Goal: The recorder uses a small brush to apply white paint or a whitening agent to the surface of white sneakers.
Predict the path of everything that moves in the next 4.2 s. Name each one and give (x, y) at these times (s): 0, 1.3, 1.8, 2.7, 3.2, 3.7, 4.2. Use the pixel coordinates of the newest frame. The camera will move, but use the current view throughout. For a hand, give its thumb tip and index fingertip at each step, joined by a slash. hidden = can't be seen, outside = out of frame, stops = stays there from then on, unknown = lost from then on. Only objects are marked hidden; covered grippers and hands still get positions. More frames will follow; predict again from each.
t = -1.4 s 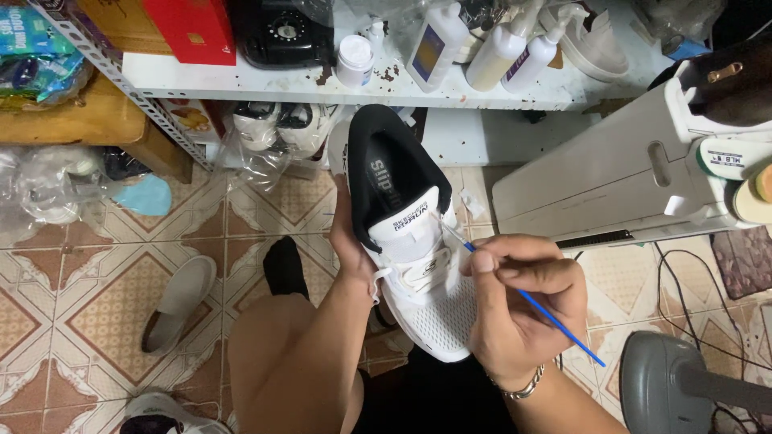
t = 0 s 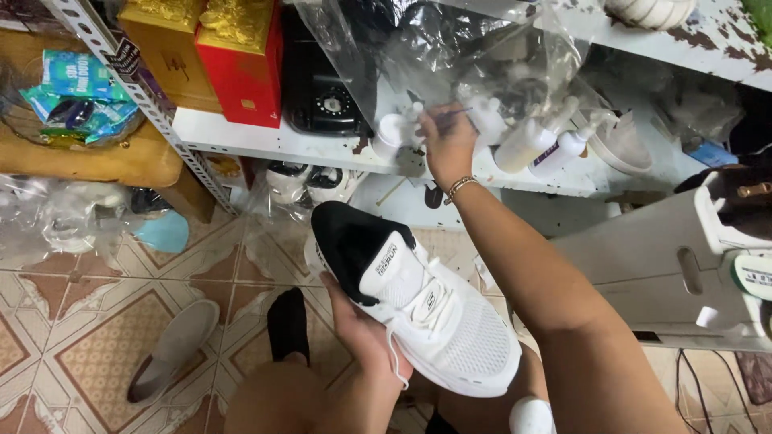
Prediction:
white sneaker with black lining: (408, 295) (432, 312) (429, 315) (425, 320) stops
small blue paintbrush: (446, 115) (620, 308) (557, 405) (542, 430) (548, 422) (543, 418) (553, 412)
left hand: (325, 278)/(369, 246) (357, 268)/(404, 245) (355, 270)/(393, 243) (358, 275)/(392, 247) (358, 274)/(395, 247) stops
right hand: (422, 116)/(431, 113) (628, 306)/(621, 293) (518, 367)/(553, 385) (494, 388)/(533, 410) (506, 377)/(542, 399) (496, 380)/(533, 403) (514, 372)/(546, 394)

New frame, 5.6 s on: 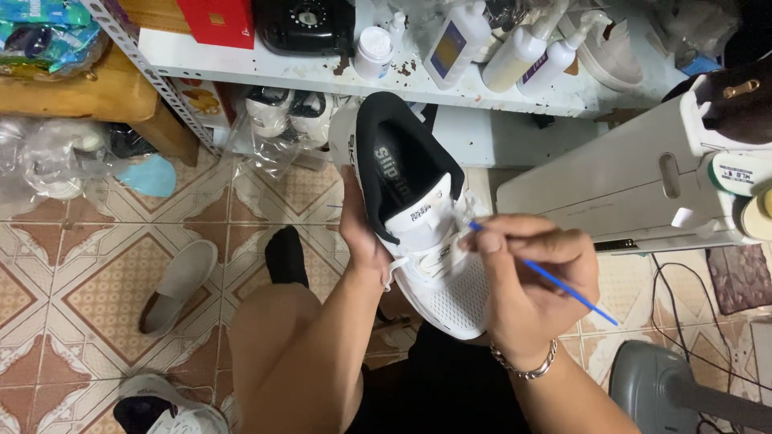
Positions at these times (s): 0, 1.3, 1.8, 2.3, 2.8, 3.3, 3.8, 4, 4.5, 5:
white sneaker with black lining: (414, 218) (400, 197) (404, 200) (408, 190) (418, 212) (412, 214) stops
small blue paintbrush: (531, 265) (434, 34) (432, 33) (553, 108) (561, 225) (522, 254) (526, 257) (517, 269) (530, 264) (526, 263)
left hand: (348, 174)/(382, 150) (312, 176)/(350, 151) (315, 179)/(355, 157) (326, 164)/(361, 137) (348, 171)/(379, 149) (345, 172)/(380, 148) stops
right hand: (486, 240)/(516, 257) (408, 30)/(414, 33) (403, 30)/(411, 29) (542, 93)/(541, 99) (528, 212)/(553, 212) (478, 232)/(512, 240) (479, 233)/(511, 246) (470, 242)/(503, 251) (484, 236)/(517, 249) (479, 235)/(512, 246)

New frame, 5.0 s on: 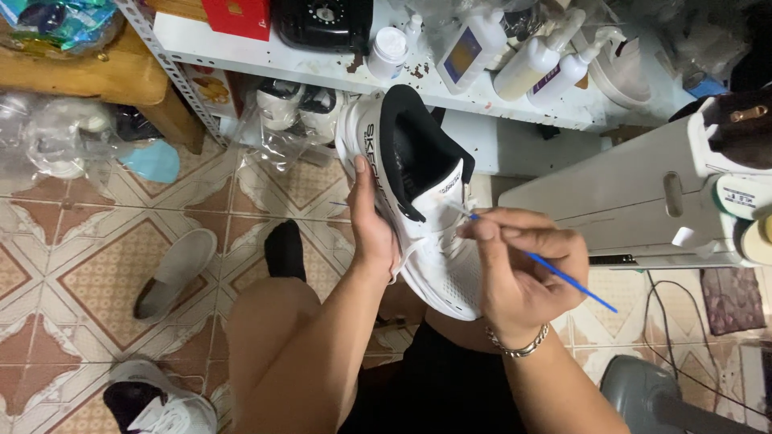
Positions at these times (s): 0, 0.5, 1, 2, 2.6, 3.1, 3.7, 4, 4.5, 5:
small blue paintbrush: (531, 254) (528, 257) (526, 252) (537, 250) (539, 245) (541, 243) (529, 270) (541, 255) (537, 258) (544, 250)
right hand: (486, 226)/(518, 237) (486, 224)/(516, 239) (485, 224)/(513, 236) (494, 224)/(519, 234) (502, 217)/(529, 229) (506, 218)/(530, 233) (487, 245)/(520, 254) (498, 230)/(526, 242) (497, 232)/(526, 241) (502, 226)/(531, 240)

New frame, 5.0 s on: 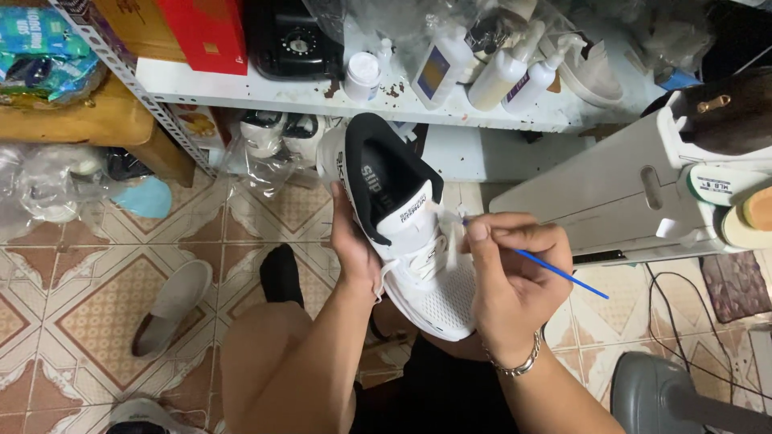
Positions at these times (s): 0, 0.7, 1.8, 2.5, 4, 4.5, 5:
small blue paintbrush: (519, 251) (521, 252) (518, 255) (505, 280) (490, 291) (489, 290) (480, 287)
right hand: (477, 232)/(505, 242) (483, 229)/(505, 241) (478, 233)/(502, 243) (468, 253)/(495, 261) (442, 260)/(464, 268) (440, 264)/(462, 271) (437, 265)/(458, 270)

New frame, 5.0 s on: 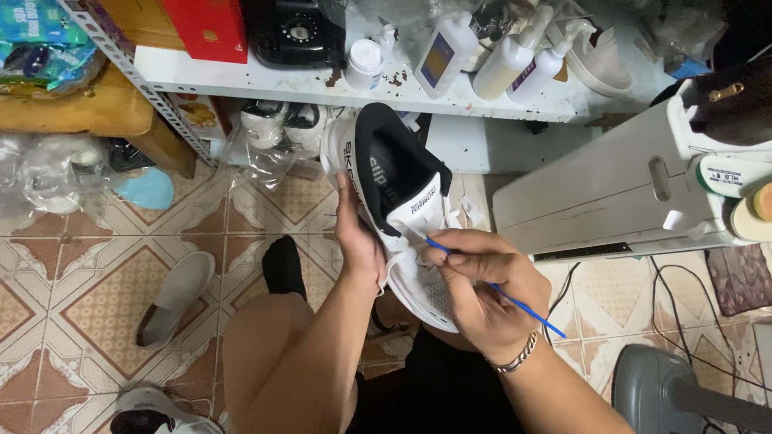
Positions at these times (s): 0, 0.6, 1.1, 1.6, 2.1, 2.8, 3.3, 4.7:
white sneaker with black lining: (401, 217) (402, 225) (404, 221) (401, 215) (402, 223) (415, 224) (396, 231) (403, 231)
small blue paintbrush: (485, 280) (542, 237) (559, 144) (427, 47) (422, 47) (578, 157) (507, 263) (509, 287)
left hand: (339, 178)/(373, 155) (337, 178)/(385, 161) (328, 188)/(373, 163) (321, 197)/(367, 175) (324, 194)/(372, 181) (339, 184)/(383, 163) (323, 192)/(397, 165) (336, 189)/(411, 165)
right hand: (441, 257)/(463, 263) (509, 215)/(538, 229) (523, 130)/(548, 144) (402, 48)/(413, 46) (394, 48)/(406, 47) (575, 152)/(575, 158) (484, 245)/(503, 256) (481, 263)/(508, 271)

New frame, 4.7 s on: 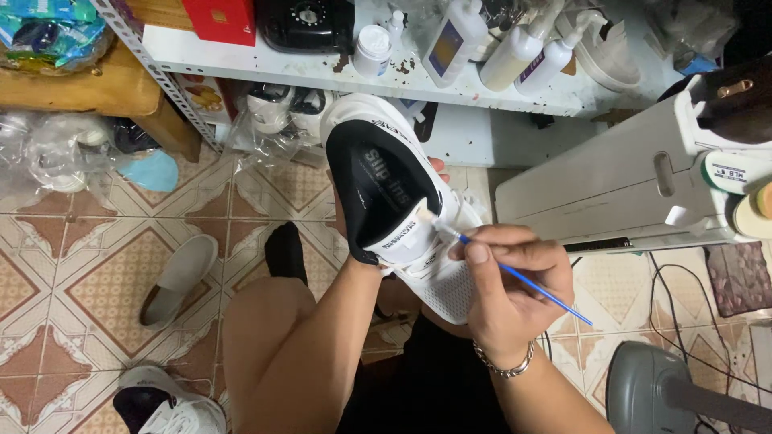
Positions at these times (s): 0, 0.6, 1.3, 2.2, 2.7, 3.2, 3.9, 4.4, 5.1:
white sneaker with black lining: (403, 215) (395, 203) (399, 177) (398, 219) stops
small blue paintbrush: (507, 268) (527, 254) (529, 221) (502, 274) (494, 290) (503, 280) (499, 281) stops
left hand: (338, 171)/(413, 149) (362, 164)/(411, 147) (344, 169)/(413, 151) (322, 181)/(403, 158) stops
right hand: (480, 244)/(507, 251) (503, 236)/(531, 243) (500, 204)/(525, 208) (469, 251)/(496, 258) (457, 270)/(482, 276) (474, 260)/(499, 267) (466, 262)/(494, 269) stops

